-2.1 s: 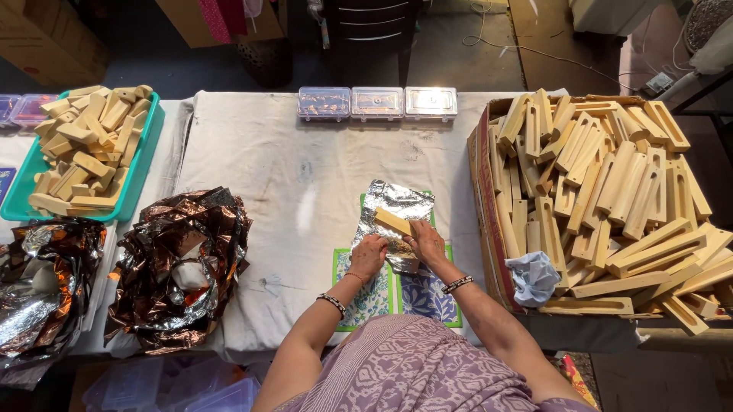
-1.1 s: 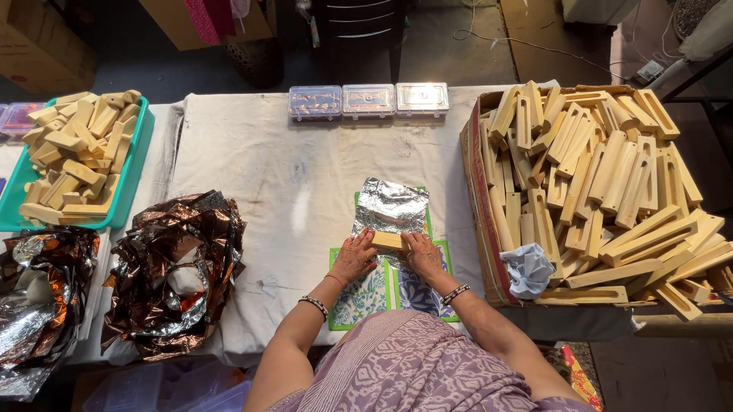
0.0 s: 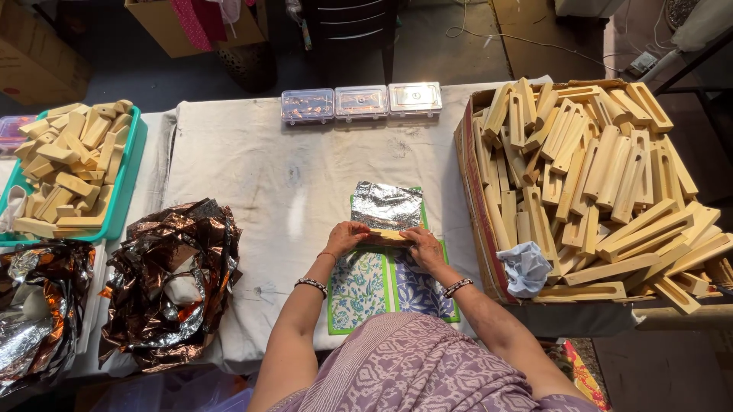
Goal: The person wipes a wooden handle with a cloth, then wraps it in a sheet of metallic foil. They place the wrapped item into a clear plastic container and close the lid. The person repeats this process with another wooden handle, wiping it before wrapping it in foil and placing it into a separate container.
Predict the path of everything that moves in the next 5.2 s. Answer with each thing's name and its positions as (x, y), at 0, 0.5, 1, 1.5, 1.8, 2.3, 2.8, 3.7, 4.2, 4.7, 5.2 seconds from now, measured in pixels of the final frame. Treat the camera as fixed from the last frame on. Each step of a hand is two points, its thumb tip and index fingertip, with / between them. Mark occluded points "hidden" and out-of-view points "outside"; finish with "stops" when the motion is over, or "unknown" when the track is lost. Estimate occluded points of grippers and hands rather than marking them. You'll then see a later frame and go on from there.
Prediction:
copper and silver foil sheet: (386, 212) (384, 213) (385, 212) (385, 210) (385, 211) (386, 215) (387, 212) (387, 216) (386, 226) (387, 232) (388, 232)
left hand: (368, 235)/(368, 230) (364, 224)/(360, 212) (372, 236)/(377, 226) (371, 238)/(377, 225) (370, 234)/(376, 223) (372, 226)/(373, 221) (368, 234)/(367, 223) (368, 229)/(373, 216) (372, 224)/(371, 215) (371, 235)/(373, 224) (374, 227)/(375, 222)
right hand: (411, 246)/(400, 232) (406, 235)/(402, 228) (407, 228)/(407, 229) (403, 234)/(403, 221) (402, 234)/(397, 224) (409, 232)/(400, 223) (401, 236)/(402, 221) (403, 234)/(407, 221) (404, 229)/(407, 224) (404, 238)/(405, 225) (405, 232)/(405, 222)

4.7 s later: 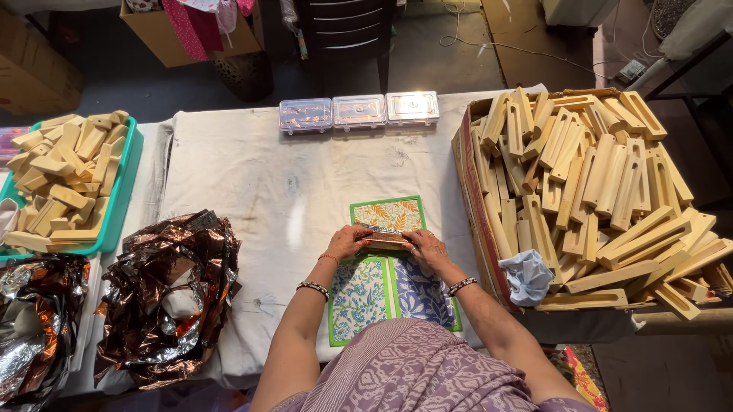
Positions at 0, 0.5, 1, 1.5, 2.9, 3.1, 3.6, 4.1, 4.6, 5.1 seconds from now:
copper and silver foil sheet: (386, 239) (388, 240) (387, 239) (389, 234) (393, 212) (389, 217) (440, 178) (445, 181) (451, 185) (451, 185)
left hand: (371, 242)/(372, 232) (374, 234)/(374, 229) (368, 236)/(371, 228) (374, 241)/(373, 225) (365, 199)/(366, 199) (357, 205)/(356, 206) (372, 282)/(361, 247) stops
right hand: (404, 245)/(404, 232) (404, 239)/(404, 229) (404, 239)/(402, 229) (407, 243)/(404, 226) (408, 229)/(406, 206) (411, 233)/(411, 211) (441, 198)/(449, 189) (440, 206)/(453, 198) (426, 224)/(437, 214) (541, 157)/(557, 145)

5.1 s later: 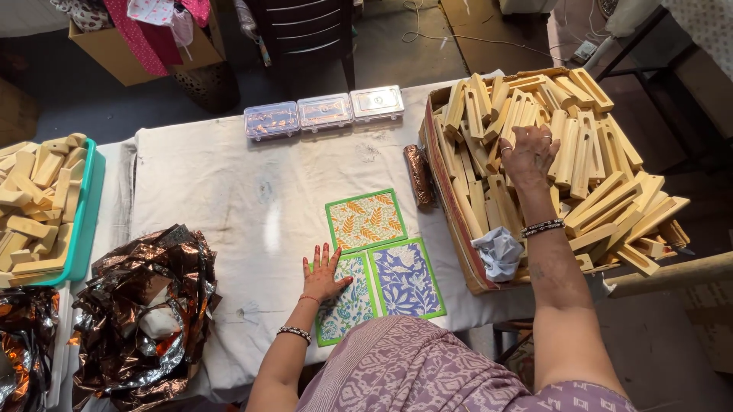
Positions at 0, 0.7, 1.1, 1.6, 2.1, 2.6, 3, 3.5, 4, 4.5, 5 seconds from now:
slotted wooden handle: hidden hidden hidden (398, 203) (342, 237) (319, 247) (323, 247) (330, 248) (328, 235) (348, 210) (339, 212)
slotted wooden handle: hidden hidden hidden hidden hidden (436, 134) (357, 239) stops
pale blue cloth: (499, 253) (499, 253) (499, 253) (499, 253) (499, 253) (499, 253) (499, 253) (492, 261) (487, 252) (317, 239) (316, 237)
left hand: (353, 281)/(340, 247) (354, 280)/(340, 248) (354, 280)/(341, 249) (386, 237)/(363, 196) (343, 247)/(346, 249) (325, 254)/(327, 259) (324, 254)/(330, 255) (320, 248)/(334, 253) (319, 235)/(331, 239) (321, 221)/(345, 221) (309, 218)/(342, 228)
right hand: (500, 142)/(514, 129) (497, 140)/(506, 136) (507, 136)/(509, 124) (429, 197)/(424, 184) (492, 116)/(497, 101) (449, 141)/(446, 136) (379, 252)/(377, 229) (493, 266)/(486, 239) (504, 252)/(497, 233) (326, 255)/(323, 237) (321, 232)/(319, 222)

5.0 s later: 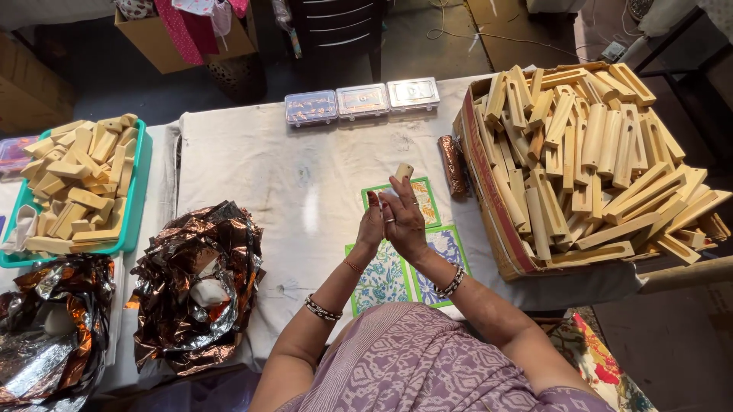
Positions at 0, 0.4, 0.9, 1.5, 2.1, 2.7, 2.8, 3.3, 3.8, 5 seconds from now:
slotted wooden handle: (396, 189) (399, 205) (388, 208) (386, 206) (395, 206) (375, 202) (381, 207) (402, 188) stops
pale blue cloth: (387, 206) (417, 169) (397, 177) (396, 178) (406, 171) (412, 217) (420, 208) (372, 212) (394, 204) (391, 202)
left hand: (369, 193)/(397, 205) (391, 199)/(398, 217) (373, 193)/(396, 204) (380, 203)/(386, 216) (390, 204)/(396, 217) (352, 186)/(349, 174) (362, 200)/(365, 194) (387, 215)/(395, 216) (392, 212)/(399, 205) (387, 205)/(400, 209)
right hand: (385, 205)/(382, 195) (416, 159)/(412, 157) (394, 173)/(388, 168) (394, 175)/(390, 169) (404, 169)/(402, 159) (396, 217)/(396, 209) (410, 217)/(407, 207) (376, 208)/(377, 201) (393, 201)/(394, 198) (391, 198)/(391, 195)

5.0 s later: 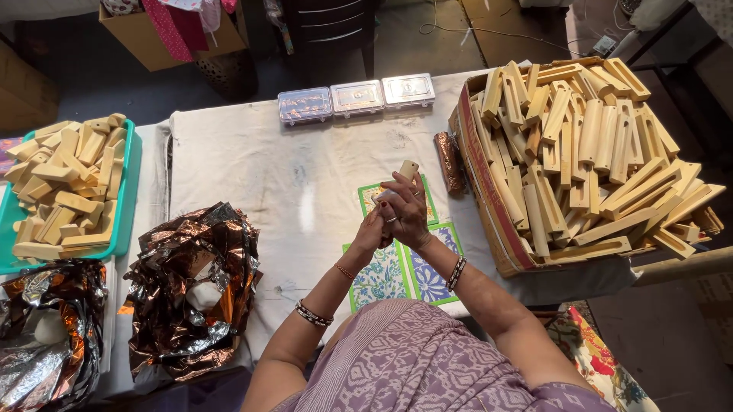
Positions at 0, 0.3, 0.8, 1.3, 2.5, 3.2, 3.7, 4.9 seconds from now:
slotted wooden handle: (401, 187) (391, 212) (359, 230) (356, 244) stops
slotted wooden handle: (394, 220) (394, 220) (387, 219) (385, 222) (397, 189) (392, 215) (376, 185) (387, 214)
pale blue cloth: (387, 201) (413, 176) (410, 199) (406, 224) (375, 198) (403, 190) (391, 222) (397, 184)
left hand: (381, 204)/(395, 208) (379, 217)/(391, 223) (354, 239)/(351, 236) (370, 216)/(371, 226) (366, 199)/(386, 219) (381, 199)/(400, 203) (376, 195)/(379, 188) (377, 207)/(392, 208)
right hand: (386, 197)/(386, 194) (405, 168)/(408, 175) (395, 234)/(405, 224) (405, 230)/(403, 215) (369, 206)/(369, 197) (398, 183)/(398, 181) (383, 213)/(382, 207) (388, 176)/(390, 176)

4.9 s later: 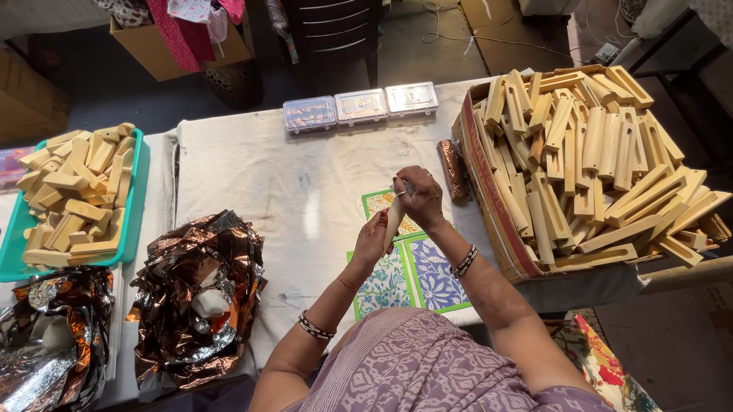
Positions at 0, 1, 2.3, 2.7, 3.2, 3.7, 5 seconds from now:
slotted wooden handle: (394, 217) (406, 201) (407, 211) (405, 217) (422, 202) (389, 193) (405, 231)
pale blue cloth: (404, 188) (388, 221) (444, 181) (420, 187) (403, 209) (413, 239) (436, 199)
left hand: (384, 211)/(399, 213) (383, 210)/(396, 213) (389, 217)/(400, 219) (393, 217)/(400, 224) (395, 215)/(408, 225) (390, 213)/(390, 213) (405, 248)/(395, 249)
right hand: (395, 180)/(397, 180) (388, 211)/(387, 207) (421, 182)/(432, 176) (417, 173)/(417, 178) (398, 203)/(401, 207) (417, 209)/(409, 205) (428, 191)/(431, 195)

